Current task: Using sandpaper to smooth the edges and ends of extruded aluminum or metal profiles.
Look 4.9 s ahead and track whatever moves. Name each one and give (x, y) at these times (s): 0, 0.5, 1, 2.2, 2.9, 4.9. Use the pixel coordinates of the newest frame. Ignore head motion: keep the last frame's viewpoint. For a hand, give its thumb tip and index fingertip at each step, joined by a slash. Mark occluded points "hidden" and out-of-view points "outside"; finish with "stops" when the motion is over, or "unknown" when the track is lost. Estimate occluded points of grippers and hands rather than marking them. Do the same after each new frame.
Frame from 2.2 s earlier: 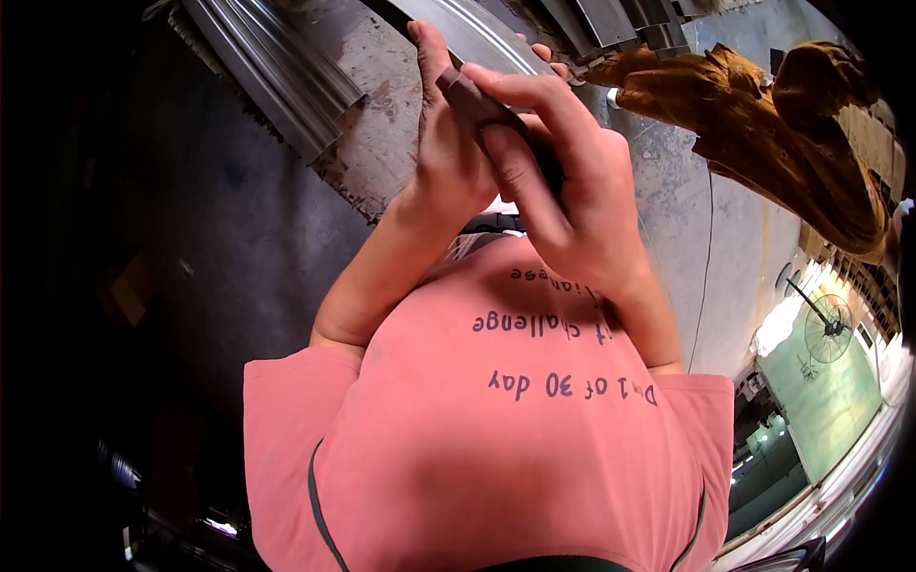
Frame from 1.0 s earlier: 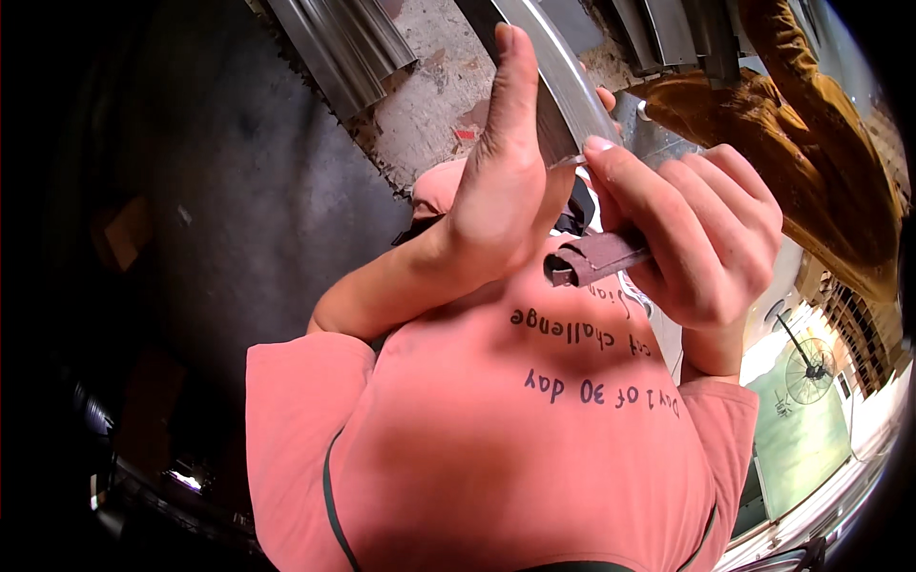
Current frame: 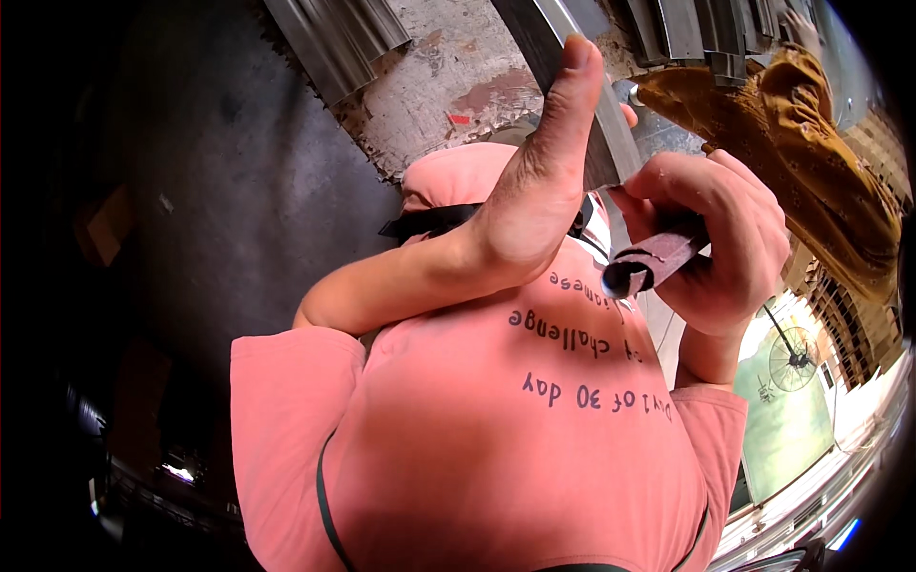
curved grooved gray profile: (547, 31) (562, 40) (560, 47) (534, 35) (485, 40) outside
rolled brown sandpaper: (654, 260) (654, 257) (621, 265) (643, 236) (708, 205) hidden
dark gray sanding sponge: (562, 91) (562, 91) (562, 91) (562, 91) (562, 91) (695, 194)
left hand: (565, 25)/(624, 90) (586, 34)/(628, 88) (583, 48)/(620, 98) (540, 31)/(611, 75) (502, 86)/(582, 69) outside/(618, 57)
right hand: (619, 185)/(648, 177) (637, 174)/(649, 158) (639, 184)/(643, 170) (608, 167)/(623, 149) (678, 188)/(683, 219) (634, 175)/(712, 114)

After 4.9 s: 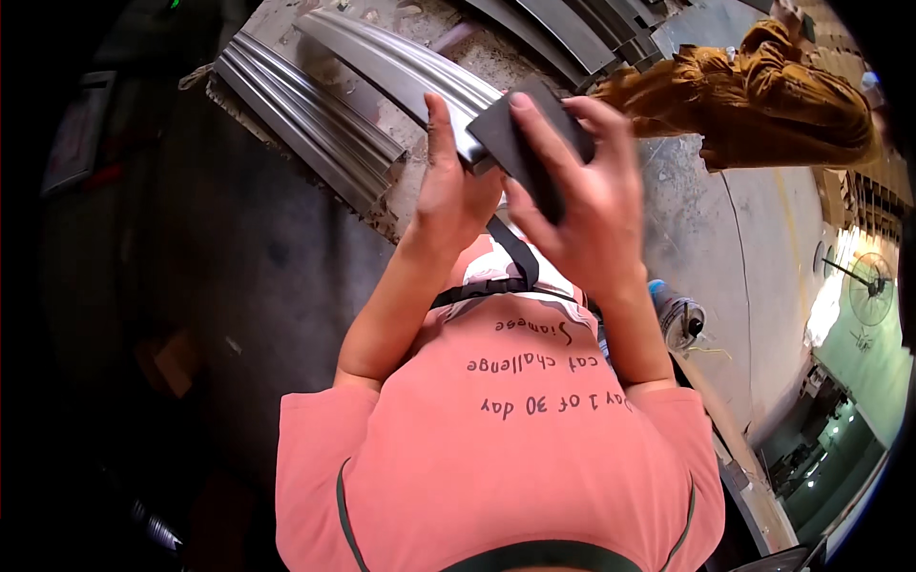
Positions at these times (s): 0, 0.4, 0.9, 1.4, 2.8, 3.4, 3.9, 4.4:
curved grooved gray profile: (408, 74) (417, 78) (439, 87) (455, 62) (434, 43) (447, 7) outside (489, 4)
dark gray sanding sponge: (532, 143) (557, 138) (639, 112) (595, 89) (601, 95) (525, 120) (587, 84) (623, 100)
left hand: (421, 100)/(510, 101) (445, 106)/(505, 105) (491, 118)/(522, 103) (495, 93)/(521, 84) (402, 60)/(483, 89) (421, 41)/(494, 32) (492, 17)/(535, 8) (519, 23)/(550, 27)
right hand: (542, 170)/(554, 93) (549, 170)/(548, 108) (616, 132)/(630, 79) (588, 125)/(606, 54) (633, 110)/(601, 64) (537, 158)/(537, 70) (578, 105)/(593, 84) (615, 100)/(623, 105)

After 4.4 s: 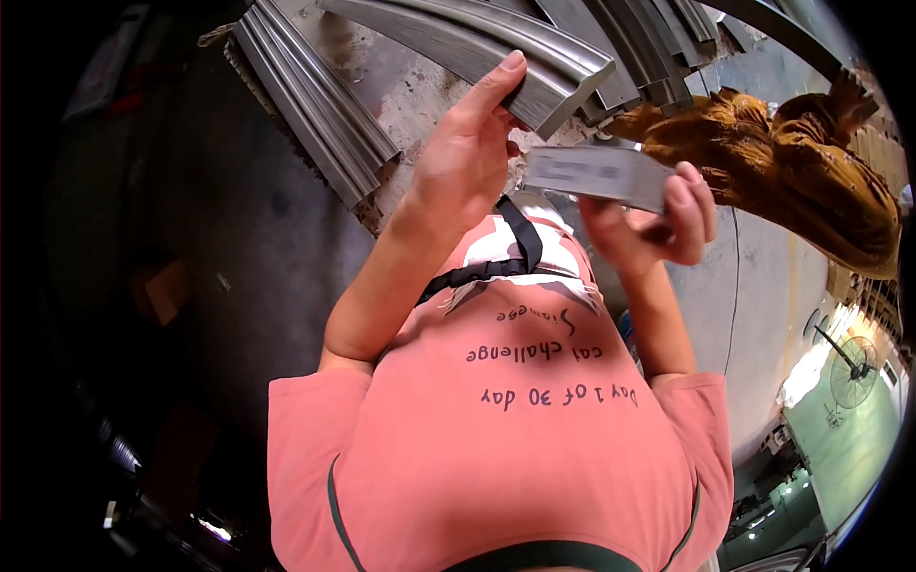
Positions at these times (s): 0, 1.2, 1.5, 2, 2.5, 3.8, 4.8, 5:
curved grooved gray profile: (469, 39) (461, 46) (458, 46) (461, 38) (474, 34) (465, 77) (421, 94) (406, 89)
dark gray sanding sponge: (598, 177) (665, 94) (660, 85) (625, 91) (682, 95) (609, 147) (531, 94) (531, 94)
left hand: (500, 66)/(539, 72) (492, 84)/(520, 81) (496, 88)/(519, 83) (508, 88)/(528, 94) (519, 77)/(536, 81) (489, 119)/(517, 111) (427, 150)/(452, 113) (402, 138)/(459, 112)
right hand: (592, 171)/(585, 195) (621, 116)/(673, 72) (627, 100)/(664, 59) (608, 117)/(622, 67) (657, 119)/(669, 72) (586, 186)/(604, 125) (559, 103)/(563, 65) (488, 183)/(470, 139)

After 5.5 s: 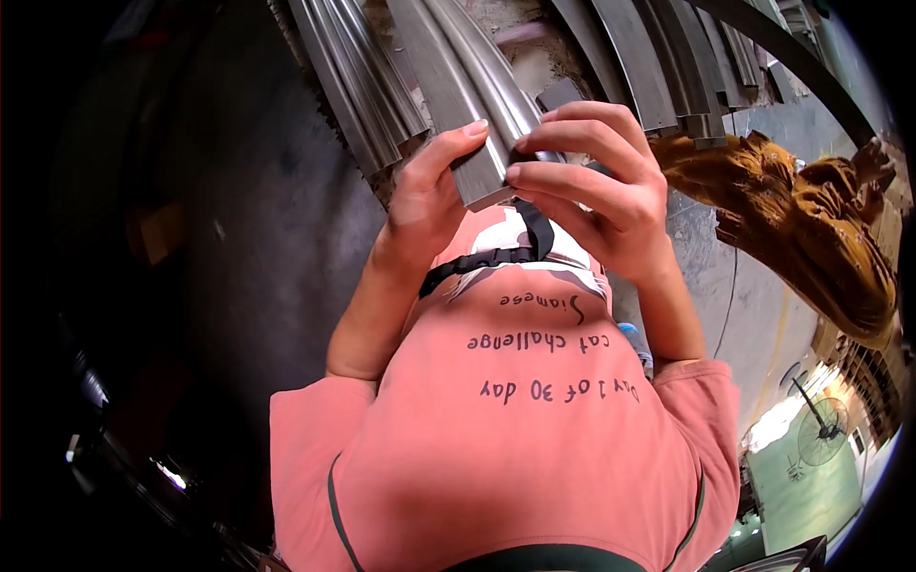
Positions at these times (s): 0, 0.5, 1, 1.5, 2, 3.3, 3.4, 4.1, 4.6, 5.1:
curved grooved gray profile: (461, 79) (460, 65) (443, 51) outside (481, 119) (547, 118) (550, 132) (477, 92) (496, 83) (505, 79)
rolled brown sandpaper: (522, 111) (522, 111) (522, 111) (522, 111) hidden hidden hidden (543, 132) (647, 244) (611, 190)
left hand: (452, 130)/(495, 123) (475, 134)/(518, 126) (413, 211)/(439, 165) (336, 219)/(337, 191) (244, 180)/(258, 169) (479, 69)/(513, 72) (525, 92)/(570, 91) (481, 92)/(517, 80) (549, 157)/(566, 159) (564, 148)/(582, 154)
right hand: (524, 195)/(520, 166) (580, 73)/(570, 81) (429, 40)/(437, 47) (382, 7)/outside (658, 141)/(651, 50) (531, 179)/(620, 137) (530, 187)/(609, 146) (535, 146)/(541, 132) (641, 251)/(654, 231) (615, 221)/(633, 188)

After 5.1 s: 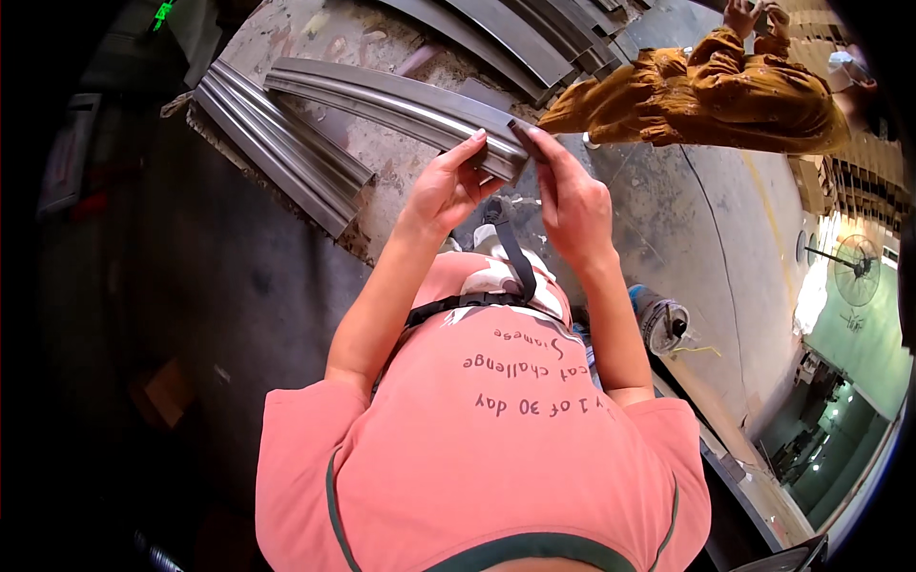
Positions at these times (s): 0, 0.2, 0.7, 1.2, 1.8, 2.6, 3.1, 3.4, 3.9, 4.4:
rolled brown sandpaper: (527, 142) (543, 154) (512, 152) (525, 137) (490, 154) (499, 160) (514, 148) (536, 180) (475, 199) (536, 114)
left hand: (473, 135)/(492, 133) (473, 136)/(490, 135) (466, 138)/(488, 137) (456, 130)/(485, 127) (458, 129)/(485, 127) (457, 134)/(485, 132) (452, 134)/(481, 131) (438, 120)/(470, 115) (415, 118)/(450, 113) (406, 110)/(436, 99)
right hand: (545, 166)/(542, 128) (551, 174)/(549, 137) (532, 175)/(519, 136) (538, 155)/(528, 112) (515, 181)/(501, 141) (529, 179)/(506, 150) (538, 166)/(525, 134) (521, 190)/(526, 162) (499, 208)/(489, 152) (528, 137)/(533, 114)

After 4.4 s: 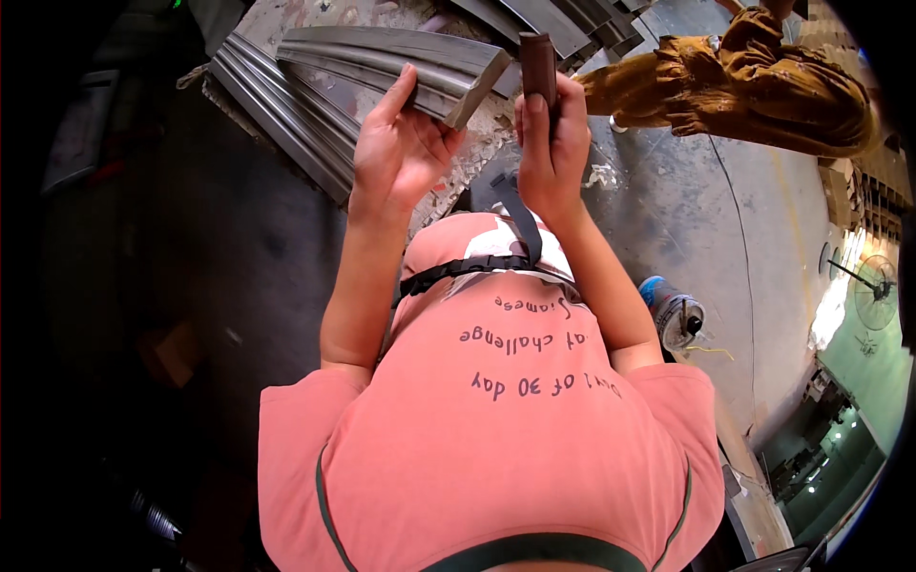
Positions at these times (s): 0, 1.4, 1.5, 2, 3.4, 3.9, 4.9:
curved grooved gray profile: (398, 63) (417, 47) (414, 47) (416, 52) (421, 65) (426, 67) (445, 68)
rolled brown sandpaper: (538, 79) (548, 68) (526, 68) (512, 65) (534, 100) (516, 88) (504, 115)
left hand: (403, 74)/(434, 63) (439, 68)/(461, 63) (440, 64)/(463, 59) (461, 68)/(482, 65) (475, 89)/(504, 87) (482, 94)/(507, 91) (487, 89)/(511, 99)
right hand: (529, 103)/(537, 80) (576, 94)/(572, 58) (553, 104)/(541, 55) (561, 100)/(527, 53) (562, 121)/(542, 84) (549, 102)/(526, 72) (541, 138)/(514, 106)

